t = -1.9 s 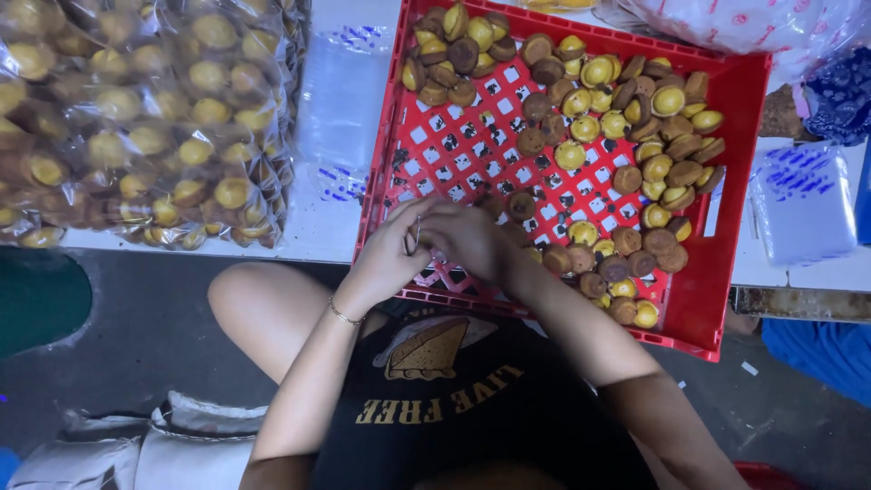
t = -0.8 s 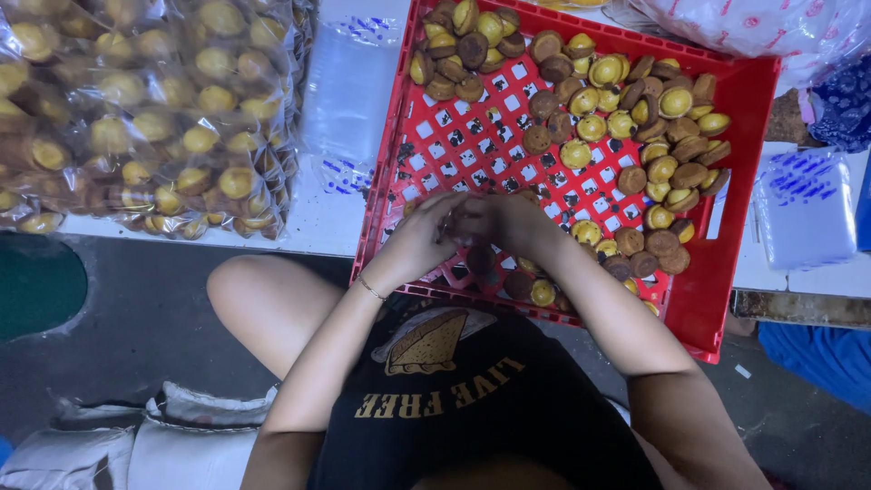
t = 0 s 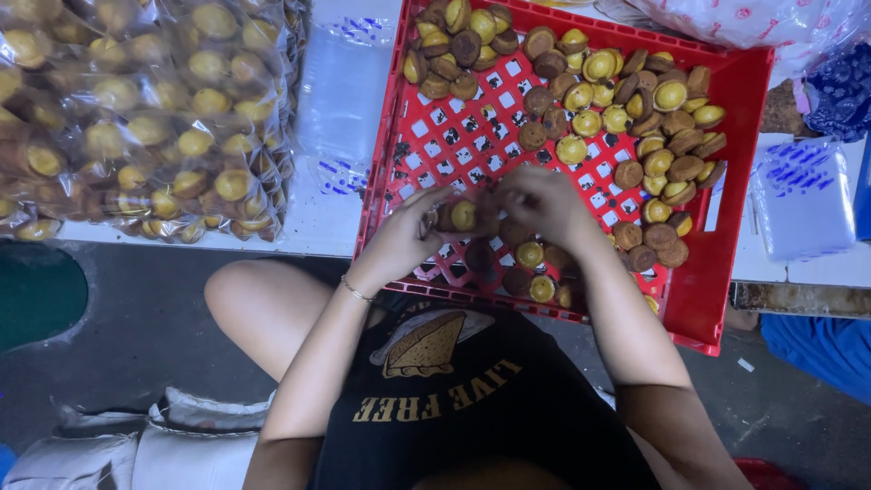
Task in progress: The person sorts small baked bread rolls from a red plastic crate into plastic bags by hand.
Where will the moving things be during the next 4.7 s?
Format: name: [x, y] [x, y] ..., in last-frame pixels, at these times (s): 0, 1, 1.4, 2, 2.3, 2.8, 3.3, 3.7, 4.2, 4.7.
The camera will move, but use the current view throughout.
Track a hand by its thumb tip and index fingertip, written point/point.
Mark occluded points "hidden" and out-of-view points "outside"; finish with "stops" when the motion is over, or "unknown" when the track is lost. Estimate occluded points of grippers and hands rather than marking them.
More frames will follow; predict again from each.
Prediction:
clear plastic bag: [463, 218] [441, 218] [413, 189] outside outside hidden hidden hidden hidden hidden
left hand: [433, 242]/[453, 190] [413, 231]/[436, 189] [379, 176]/[394, 155] outside outside [367, 133]/[370, 134] [430, 214]/[436, 213] [397, 193]/[417, 184] stops
right hand: [497, 203]/[493, 198] [460, 200]/[458, 187] [444, 209]/[433, 144] [535, 179]/[524, 165] [556, 198]/[550, 185] [496, 218]/[486, 179] [449, 223]/[446, 224] [548, 192]/[527, 174] [523, 209]/[513, 190] [560, 166]/[577, 138]

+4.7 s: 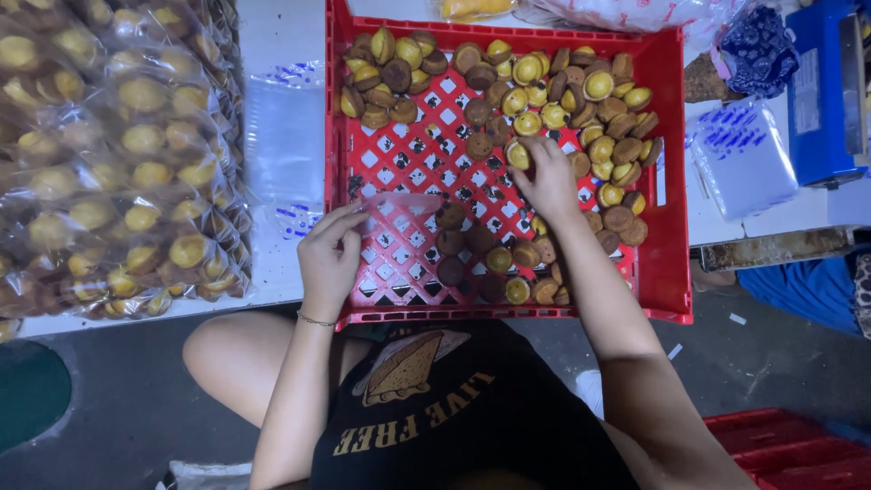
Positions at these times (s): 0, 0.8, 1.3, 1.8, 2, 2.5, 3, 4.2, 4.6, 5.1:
clear plastic bag: [404, 234] [399, 235] [398, 235] [422, 247] [399, 243] [403, 252] [411, 270] [409, 260] [395, 257] [190, 154]
handful of small bread rolls: [519, 154] [529, 122] [514, 122] [509, 111] [409, 226] hidden hidden hidden hidden hidden
left hand: [347, 229]/[371, 218] [345, 232]/[368, 219] [346, 231]/[369, 219] [394, 245]/[412, 227] [389, 236]/[401, 196] [372, 278]/[387, 236] [379, 283]/[399, 240] [374, 287]/[394, 223] [359, 253]/[381, 246] [139, 151]/[156, 141]
right hand: [508, 169]/[517, 141] [516, 142]/[537, 105] [494, 142]/[523, 105] [495, 137]/[526, 85] [400, 252]/[387, 209] [444, 180]/[454, 162] [437, 193]/[440, 173] [451, 256]/[448, 234] [428, 276]/[416, 233] [532, 147]/[532, 148]

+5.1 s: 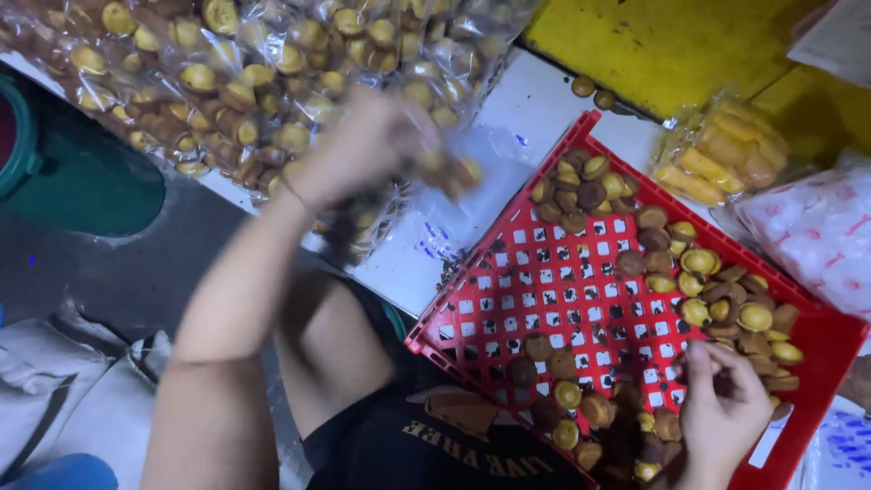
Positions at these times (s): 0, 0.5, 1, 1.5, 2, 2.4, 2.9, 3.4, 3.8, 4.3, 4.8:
clear plastic bag: [446, 170] [353, 62] hidden hidden hidden hidden hidden hidden hidden hidden hidden
clear plastic bag: hidden hidden hidden [533, 353] [528, 347] [526, 336] [529, 337] [531, 335] [540, 323] [550, 306] [570, 291]
handful of small bread rolls: hidden hidden hidden hidden hidden [700, 260] [705, 218] [661, 252] [649, 247] hidden hidden
left hand: [417, 147]/[436, 149] [334, 49]/[345, 37] [465, 219]/[469, 229] [538, 341]/[537, 339] [497, 310]/[517, 311] [489, 307]/[510, 309] [493, 306]/[512, 307] [490, 307]/[510, 313] [515, 303]/[536, 294] [569, 306]/[584, 291] [542, 291]/[578, 267]
right hand: [698, 344]/[697, 344] [647, 365]/[666, 309] [595, 365]/[593, 330] [547, 343]/[552, 334] [636, 301]/[636, 281] [688, 272]/[702, 255] [695, 230]/[724, 207] [644, 261]/[673, 243] [634, 263]/[659, 235] [526, 300]/[531, 275] [686, 277]/[708, 257]

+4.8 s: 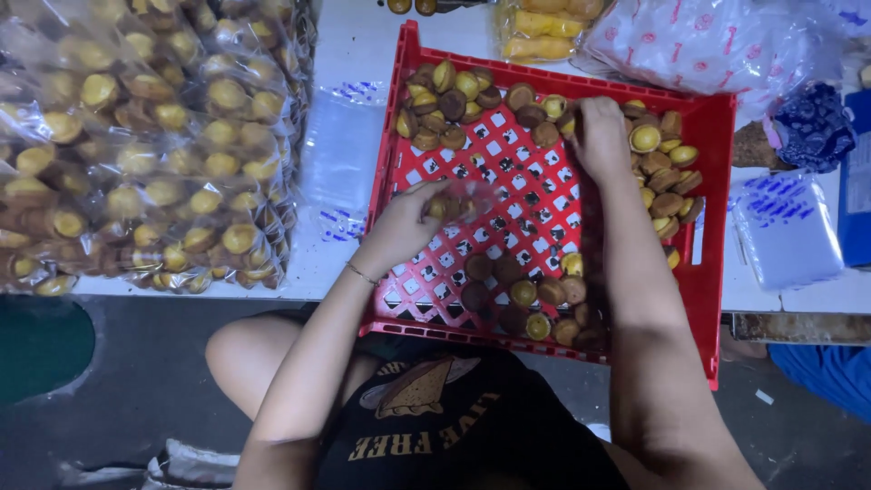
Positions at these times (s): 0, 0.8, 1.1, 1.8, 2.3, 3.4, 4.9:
clear plastic bag: [456, 207] [455, 211] [445, 210] [401, 232] [129, 137] hidden hidden
clear plastic bag: hidden hidden hidden hidden hidden [459, 201] [427, 261]
handful of small bread rolls: [570, 124] [517, 149] [453, 213] hidden hidden hidden hidden
left hand: [430, 220]/[453, 181] [433, 219]/[455, 176] [423, 205]/[448, 171] [373, 214]/[396, 215] [96, 129]/[102, 123] [466, 250]/[460, 220] [389, 243]/[405, 241]
right hand: [568, 136]/[575, 107] [533, 156]/[532, 132] [449, 193]/[464, 193] [433, 230]/[428, 195] [524, 211]/[516, 196] [472, 228]/[466, 220] [572, 161]/[580, 141]

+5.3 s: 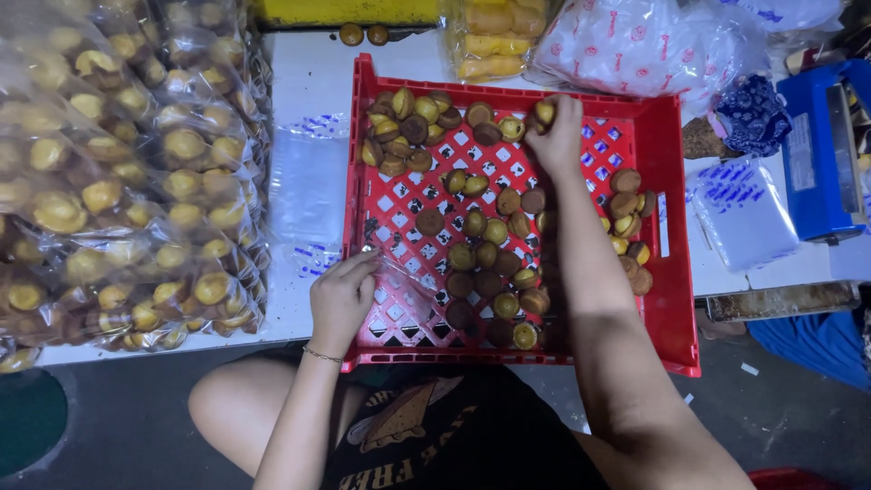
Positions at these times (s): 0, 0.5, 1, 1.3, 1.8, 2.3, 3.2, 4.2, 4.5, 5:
clear plastic bag: [406, 283] [405, 290] [414, 280] [422, 293] [425, 290] [425, 288] [407, 315] hidden hidden hidden
clear plastic bag: hidden hidden hidden hidden hidden hidden hidden hidden [369, 221] [449, 296]
handful of small bread rolls: [542, 116] [464, 176] [428, 189] hidden hidden hidden hidden hidden hidden hidden
left hand: [366, 273]/[382, 270] [367, 272]/[387, 267] [403, 290]/[417, 264] [425, 284]/[437, 248] [399, 322]/[412, 271] [402, 314]/[417, 262] [413, 320]/[411, 296] [337, 219]/[337, 214] [413, 231]/[417, 239] [405, 312]/[415, 282]
right hand: [534, 131]/[549, 102] [450, 193]/[462, 152] [424, 221]/[433, 160] [412, 274]/[415, 249] [470, 244]/[464, 224] [468, 207]/[466, 201] [425, 299]/[421, 296] [472, 287]/[463, 276] [425, 290]/[434, 236] [470, 253]/[466, 251]

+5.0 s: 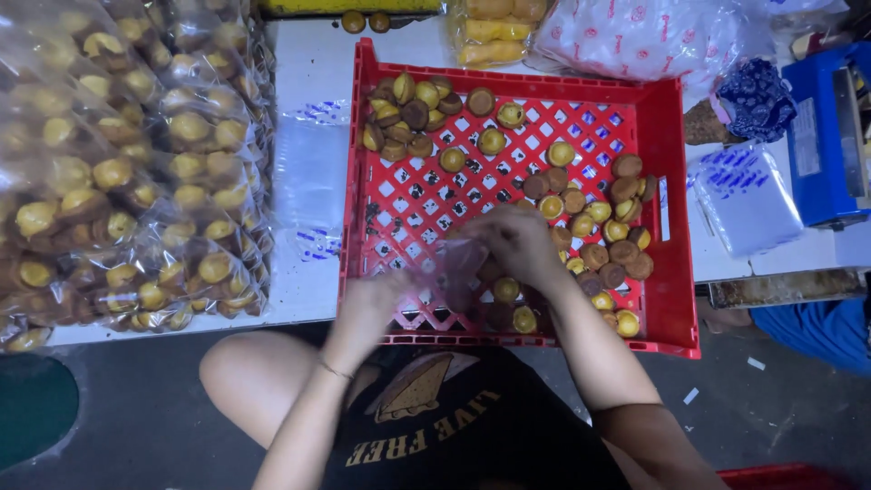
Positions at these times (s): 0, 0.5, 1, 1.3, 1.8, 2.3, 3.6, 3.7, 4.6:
clear plastic bag: [446, 275] [435, 269] [433, 269] [435, 270] [425, 259] [426, 262] [423, 291] [423, 291] [421, 272]
handful of small bread rolls: [561, 154] [537, 128] [512, 116] [496, 132] [480, 85] hidden hidden hidden hidden
left hand: [403, 290]/[413, 261] [379, 272]/[399, 255] [379, 273]/[400, 262] [380, 276]/[404, 265] [391, 272]/[417, 241] [425, 252]/[435, 223] [382, 288]/[411, 270] [381, 289]/[404, 289] [413, 283]/[425, 244]
right hand: [467, 232]/[463, 230] [538, 117]/[540, 113] [512, 129]/[510, 99] [494, 146]/[498, 113] [479, 105]/[483, 65] [416, 263]/[398, 231] [481, 247]/[489, 229] [481, 248]/[485, 228] [439, 281]/[432, 265]

